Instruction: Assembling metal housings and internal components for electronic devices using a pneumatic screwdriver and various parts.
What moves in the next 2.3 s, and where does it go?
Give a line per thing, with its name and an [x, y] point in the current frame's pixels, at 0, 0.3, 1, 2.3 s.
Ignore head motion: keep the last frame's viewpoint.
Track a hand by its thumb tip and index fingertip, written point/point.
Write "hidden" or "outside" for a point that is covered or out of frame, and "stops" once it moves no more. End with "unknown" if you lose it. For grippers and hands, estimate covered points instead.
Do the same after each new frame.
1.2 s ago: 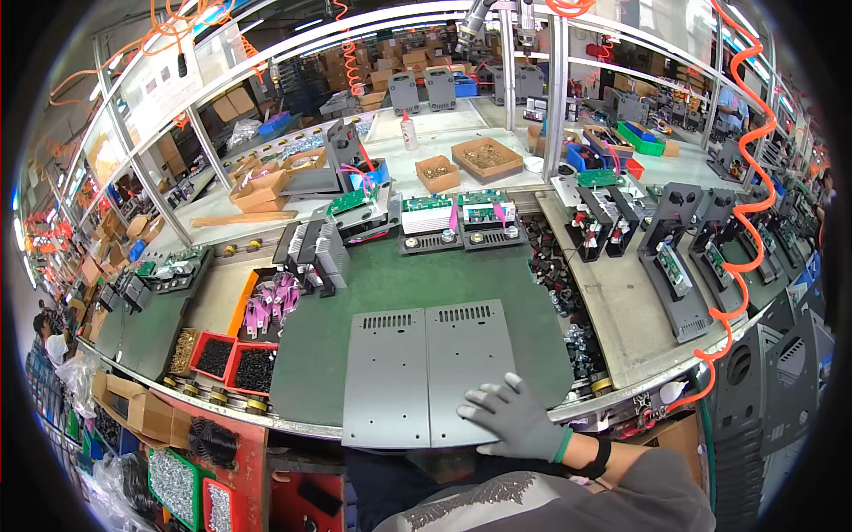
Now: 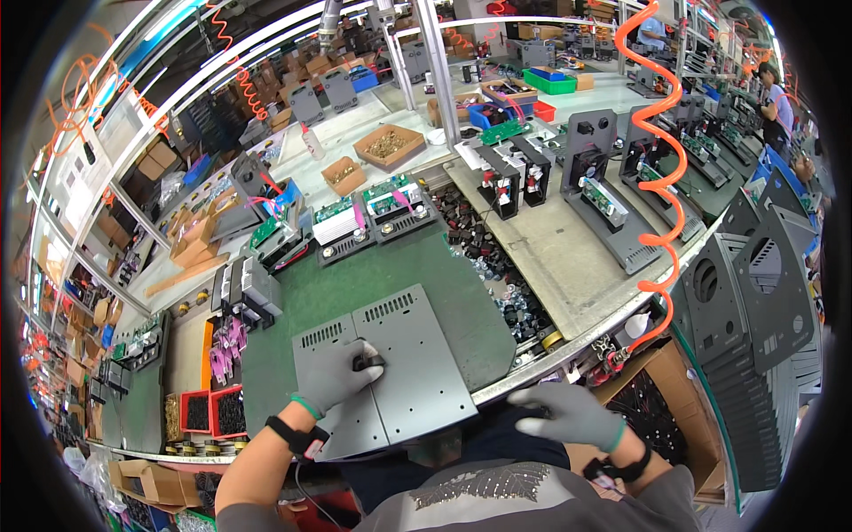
red pneumatic screwdriver: [611, 360] [611, 360] [619, 360] [465, 313]
black rubber foot: hidden hidden [341, 307] [300, 327]
left hand: [378, 371]/[371, 357] [371, 376]/[363, 352] [346, 400]/[315, 369] [309, 331]/[312, 317]
right hand: [524, 428]/[519, 402] [615, 398]/[619, 396] [614, 361]/[622, 350] [483, 331]/[496, 287]

